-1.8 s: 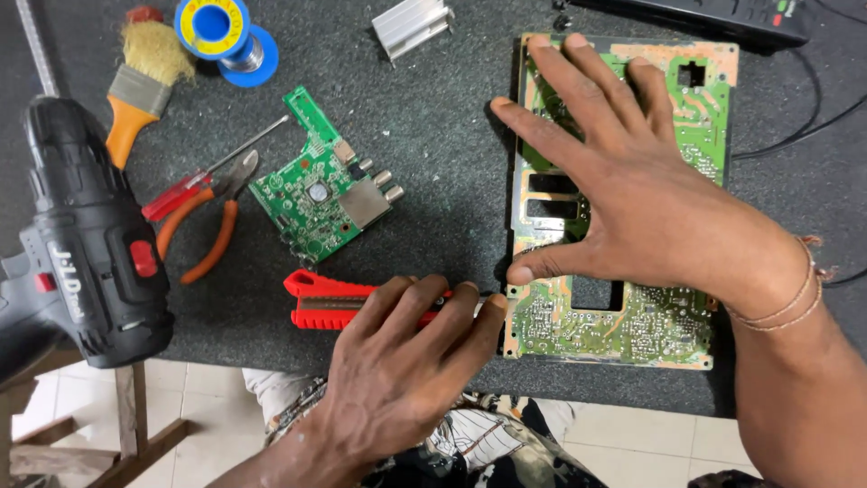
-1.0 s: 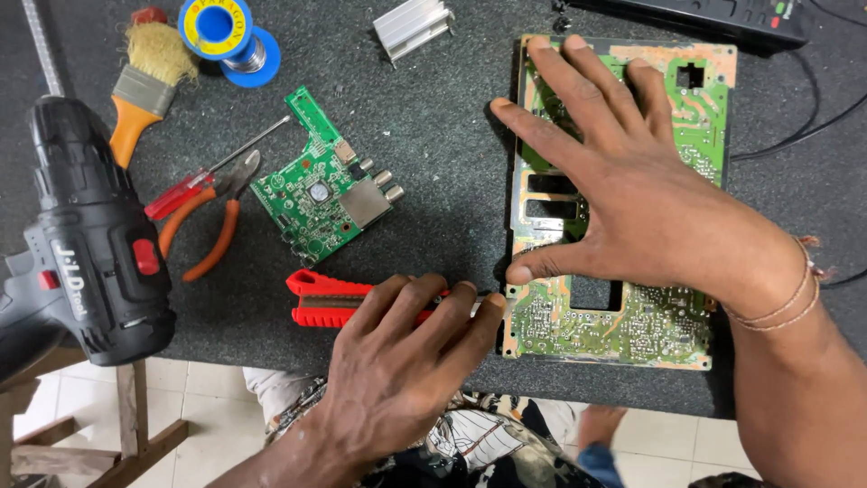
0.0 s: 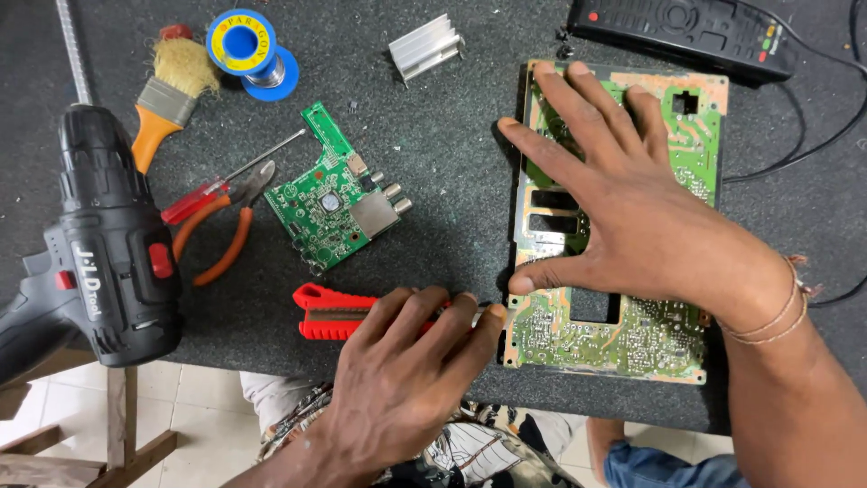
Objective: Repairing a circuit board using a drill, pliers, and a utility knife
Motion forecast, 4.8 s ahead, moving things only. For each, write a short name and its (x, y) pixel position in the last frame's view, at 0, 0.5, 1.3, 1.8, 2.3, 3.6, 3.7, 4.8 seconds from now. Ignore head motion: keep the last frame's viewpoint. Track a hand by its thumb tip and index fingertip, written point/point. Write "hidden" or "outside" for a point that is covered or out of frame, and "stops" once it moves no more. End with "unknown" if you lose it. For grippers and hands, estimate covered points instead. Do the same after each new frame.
red utility knife: (363, 314) (361, 321) (358, 328) (360, 325) (358, 330) (358, 331) (360, 326) (359, 341)

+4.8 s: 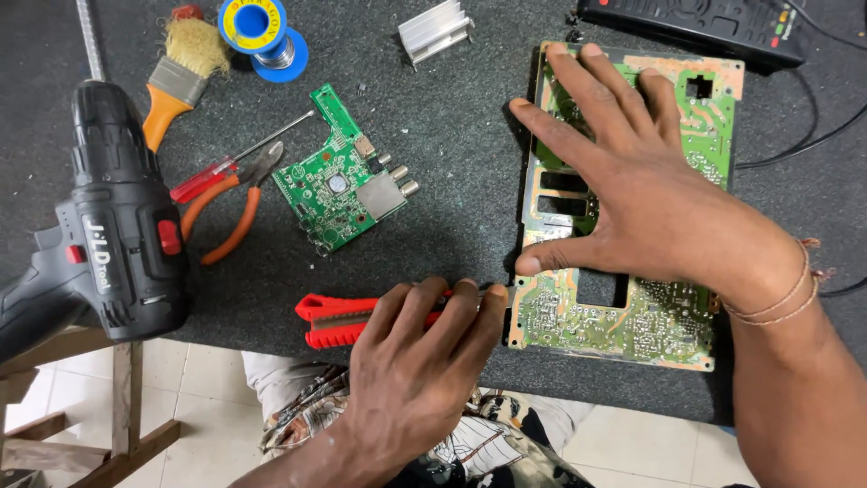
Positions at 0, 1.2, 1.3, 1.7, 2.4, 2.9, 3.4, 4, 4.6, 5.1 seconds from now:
red utility knife: (364, 319) (362, 308) (364, 304) (363, 302) (363, 306) (364, 305) (365, 311) (365, 313) (375, 284) (377, 289)
left hand: (487, 323)/(497, 290) (486, 321)/(498, 290) (487, 320)/(498, 290) (483, 318)/(501, 290) (479, 324)/(499, 289) (483, 319)/(499, 293) (482, 329)/(497, 302) (485, 327)/(500, 299) (498, 308)/(512, 283) (504, 305)/(516, 281)

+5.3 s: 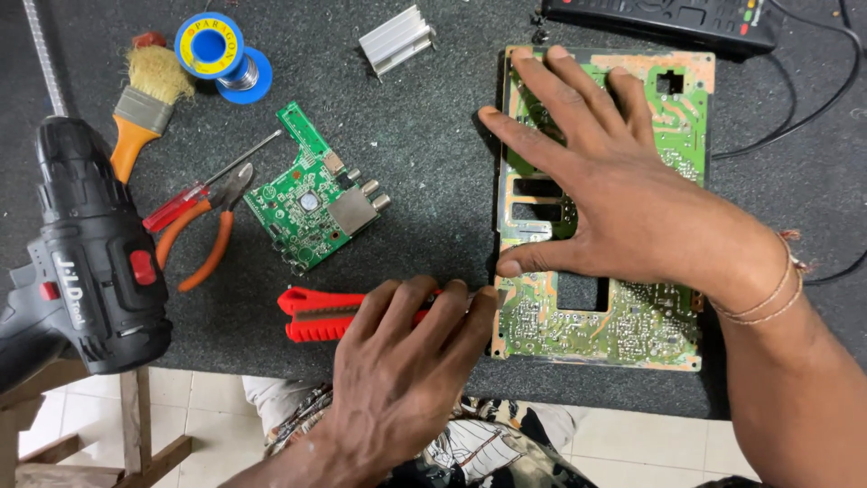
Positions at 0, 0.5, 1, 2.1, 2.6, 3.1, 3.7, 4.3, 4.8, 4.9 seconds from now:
red utility knife: (348, 313) (348, 313) (350, 311) (351, 296) (352, 291) (355, 295) (347, 299) (343, 303) (347, 319) (349, 310)
left hand: (474, 316)/(490, 290) (473, 320)/(489, 291) (475, 320)/(489, 291) (484, 316)/(493, 292) (486, 315)/(495, 289) (488, 321)/(498, 290) stops

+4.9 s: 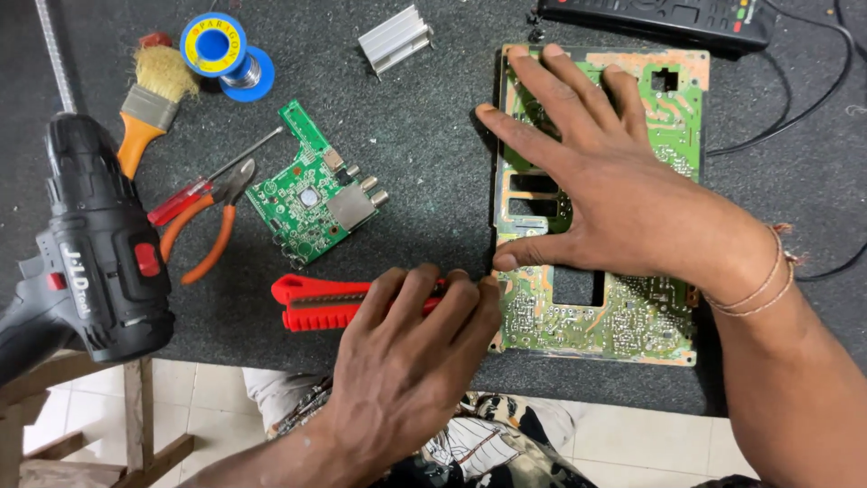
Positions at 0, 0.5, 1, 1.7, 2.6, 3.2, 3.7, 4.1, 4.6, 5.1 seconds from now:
left hand: (478, 318)/(490, 289) (478, 321)/(487, 291) (489, 323)/(489, 294) (472, 314)/(482, 294) (471, 323)/(484, 293) (462, 323)/(477, 294) (467, 327)/(476, 299) (466, 320)/(474, 299) (472, 320)/(479, 295) (463, 318)/(476, 290)

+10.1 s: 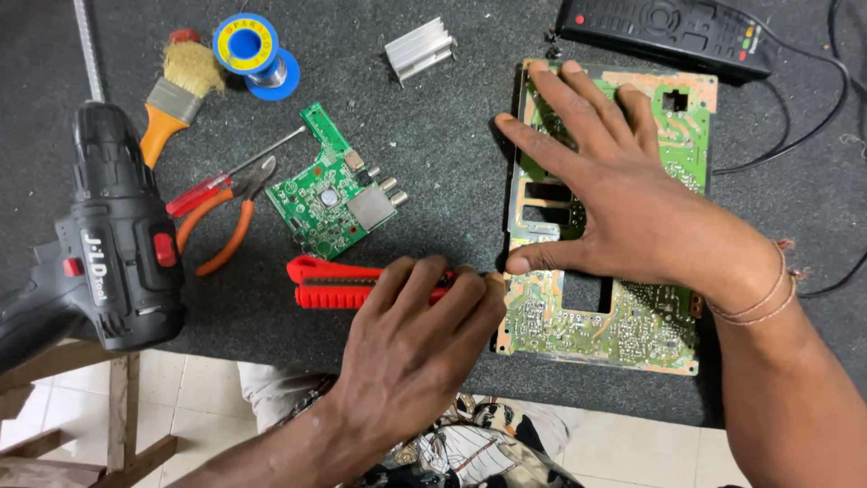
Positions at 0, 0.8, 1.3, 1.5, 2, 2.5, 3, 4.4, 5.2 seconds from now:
right hand: (512, 267)/(501, 122) (513, 269)/(500, 124) (511, 268)/(499, 122) (511, 268)/(500, 122) (511, 267)/(499, 121) (511, 267)/(501, 122) (511, 268)/(501, 123) (511, 267)/(501, 123) (519, 248)/(500, 122)

